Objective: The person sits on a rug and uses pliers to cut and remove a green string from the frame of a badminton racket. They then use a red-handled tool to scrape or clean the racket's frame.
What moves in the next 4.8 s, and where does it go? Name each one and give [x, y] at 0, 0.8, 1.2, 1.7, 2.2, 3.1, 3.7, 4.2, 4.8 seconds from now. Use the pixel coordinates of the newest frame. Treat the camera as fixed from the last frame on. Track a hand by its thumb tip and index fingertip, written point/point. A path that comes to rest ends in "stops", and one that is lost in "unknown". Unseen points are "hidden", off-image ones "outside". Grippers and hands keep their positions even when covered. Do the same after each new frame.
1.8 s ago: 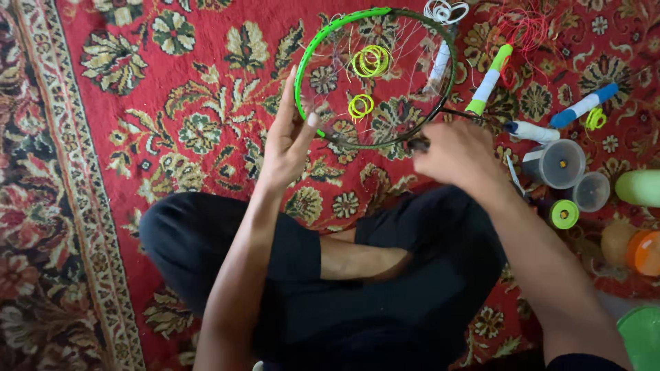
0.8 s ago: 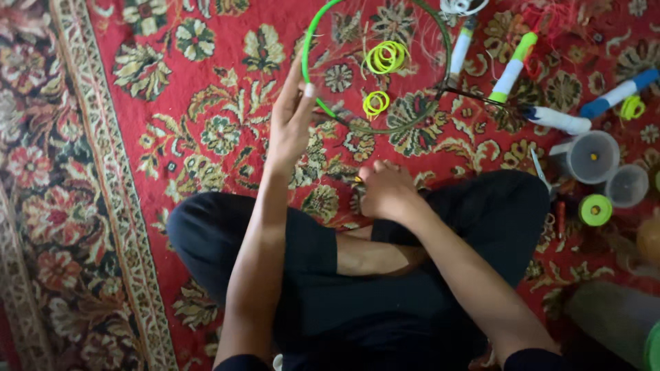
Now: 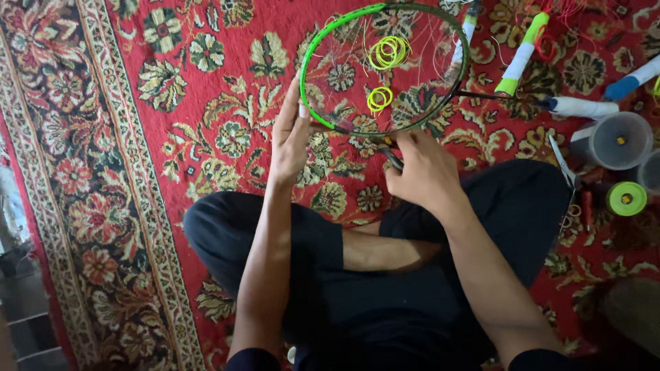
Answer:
black and yellow pliers: [391, 153] [465, 96] [396, 164] [388, 145] [440, 118] [351, 144] [346, 134] [359, 174] [324, 124]
right hand: [391, 171]/[394, 144] [458, 129]/[453, 112] [400, 180]/[394, 159] [384, 160]/[393, 150] [441, 150]/[425, 125] [350, 162]/[354, 157] [362, 153]/[358, 145] [379, 194]/[372, 192] [325, 139]/[312, 135]

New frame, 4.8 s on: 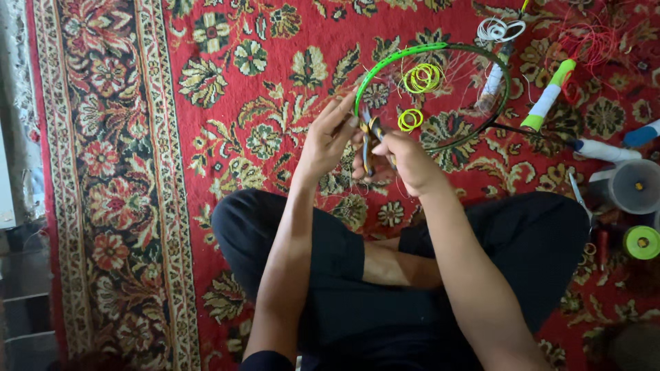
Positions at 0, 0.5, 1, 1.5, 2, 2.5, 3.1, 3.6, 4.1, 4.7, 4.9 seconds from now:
green and black badminton racket: [433, 98] [433, 101] [425, 100] [425, 100] [428, 100] [429, 106] [429, 106] [421, 102] [418, 100] [421, 100] [424, 102]
black and yellow pliers: [370, 135] [371, 133] [419, 140] [371, 200] [378, 126] [368, 126] [371, 124] [438, 156] [369, 215] [402, 151] [404, 113]
left hand: [356, 119]/[357, 90] [353, 122]/[356, 95] [351, 123]/[352, 93] [350, 118]/[351, 94] [349, 119]/[351, 94] [349, 125]/[354, 100] [352, 123]/[357, 96] [348, 120]/[349, 95] stops
right hand: [371, 149]/[357, 144] [366, 144]/[358, 139] [416, 152]/[413, 144] [370, 216]/[375, 203] [378, 138]/[368, 139] [363, 135]/[360, 140] [370, 139]/[360, 140] [440, 154]/[440, 152] [387, 219]/[384, 216] [408, 165]/[387, 156] [412, 128]/[385, 115]

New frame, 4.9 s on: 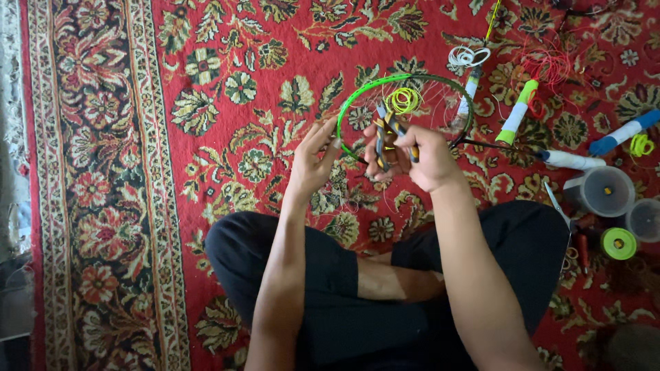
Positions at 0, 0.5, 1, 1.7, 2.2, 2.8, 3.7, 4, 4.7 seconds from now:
green and black badminton racket: [405, 121] [403, 121] [406, 118] [406, 124] [408, 125] [409, 126] [406, 128] [406, 129] [410, 142]
black and yellow pliers: [388, 131] [388, 128] [384, 131] [440, 120] [443, 116] [445, 125] [442, 125] [442, 126] [442, 143]
left hand: [339, 138]/[335, 116] [337, 141]/[338, 118] [340, 142]/[337, 120] [338, 142]/[336, 122] [341, 142]/[340, 119] [338, 146]/[337, 123] [336, 144]/[338, 123] [336, 145]/[340, 124] [345, 160]/[352, 141]
right hand: [396, 144]/[371, 134] [405, 134]/[367, 122] [396, 140]/[367, 132] [458, 126]/[414, 105] [468, 126]/[413, 100] [465, 132]/[413, 106] [462, 137]/[433, 123] [466, 136]/[429, 122] [448, 141]/[430, 146]

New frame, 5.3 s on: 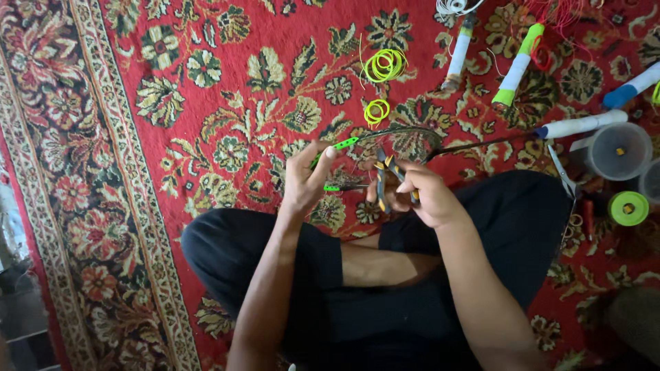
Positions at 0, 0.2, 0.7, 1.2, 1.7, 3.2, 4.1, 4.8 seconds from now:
green and black badminton racket: [376, 159] [377, 161] [378, 161] [381, 162] [374, 134] [378, 131] [378, 140] [372, 141]
black and yellow pliers: [388, 174] [388, 170] [396, 169] [397, 168] [371, 211] [454, 135] [442, 137] [430, 138]
left hand: [331, 150]/[339, 153] [333, 151]/[339, 158] [335, 153]/[341, 154] [336, 156]/[343, 157] [330, 108]/[331, 113] [309, 122]/[314, 109] [314, 134]/[316, 123] [311, 126]/[314, 112]
right hand: [393, 188]/[379, 172] [405, 187]/[381, 165] [411, 176]/[378, 159] [408, 175]/[400, 170] [378, 228]/[383, 226] [447, 154]/[447, 138] [438, 153]/[444, 141] [428, 155]/[437, 149]

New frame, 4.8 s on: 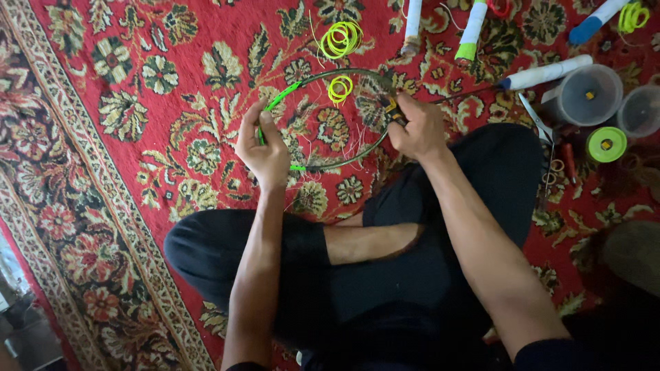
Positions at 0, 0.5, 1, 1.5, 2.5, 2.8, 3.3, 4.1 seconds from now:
green and black badminton racket: [328, 120] [327, 125] [324, 120] [327, 121] [336, 108] stops
black and yellow pliers: [392, 107] [390, 115] [389, 116] [399, 109] [321, 188] [367, 151] [409, 99] [341, 184]
left hand: [264, 115]/[263, 100] [265, 119]/[265, 103] [259, 114]/[263, 100] [262, 115]/[265, 102] [270, 103]/[276, 92] [271, 105]/[275, 92] [273, 111]/[279, 99] [273, 103]/[277, 91]
right hand: [393, 125]/[401, 118] [392, 131]/[396, 119] [390, 133]/[390, 111] [387, 132]/[395, 132] [333, 205]/[329, 187] [380, 171]/[377, 158] [408, 120]/[409, 115] [354, 198]/[351, 184]

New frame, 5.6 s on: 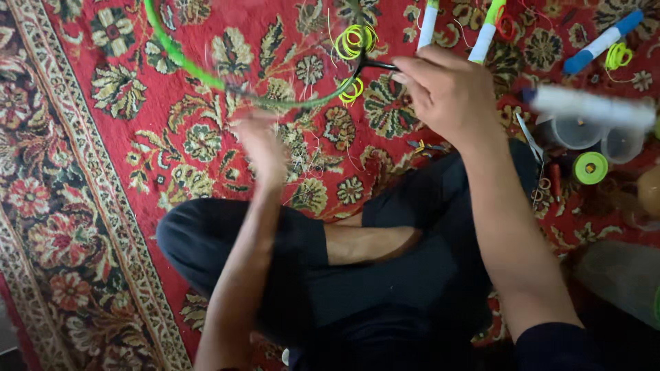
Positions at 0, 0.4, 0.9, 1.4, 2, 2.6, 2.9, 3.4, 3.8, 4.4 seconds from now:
green and black badminton racket: [258, 36] [354, 44] [314, 70] [286, 75] [303, 62] [289, 61] [290, 59] [295, 70] [349, 39] [347, 58]
left hand: [263, 140]/[253, 126] [381, 184]/[386, 153] [346, 143]/[351, 132] [347, 134]/[347, 132] [354, 146]/[357, 153] [330, 143]/[337, 154] [328, 149]/[337, 156] [344, 148]/[352, 161] [298, 181]/[298, 185] [316, 145]/[311, 133]
right hand: [399, 74]/[396, 66] [423, 128]/[427, 116] [394, 159]/[400, 147] [368, 167]/[374, 154] [380, 153]/[381, 142] [358, 128]/[355, 131] [356, 116]/[350, 126] [356, 124]/[352, 134] [396, 111]/[391, 125] [393, 137]/[396, 144]

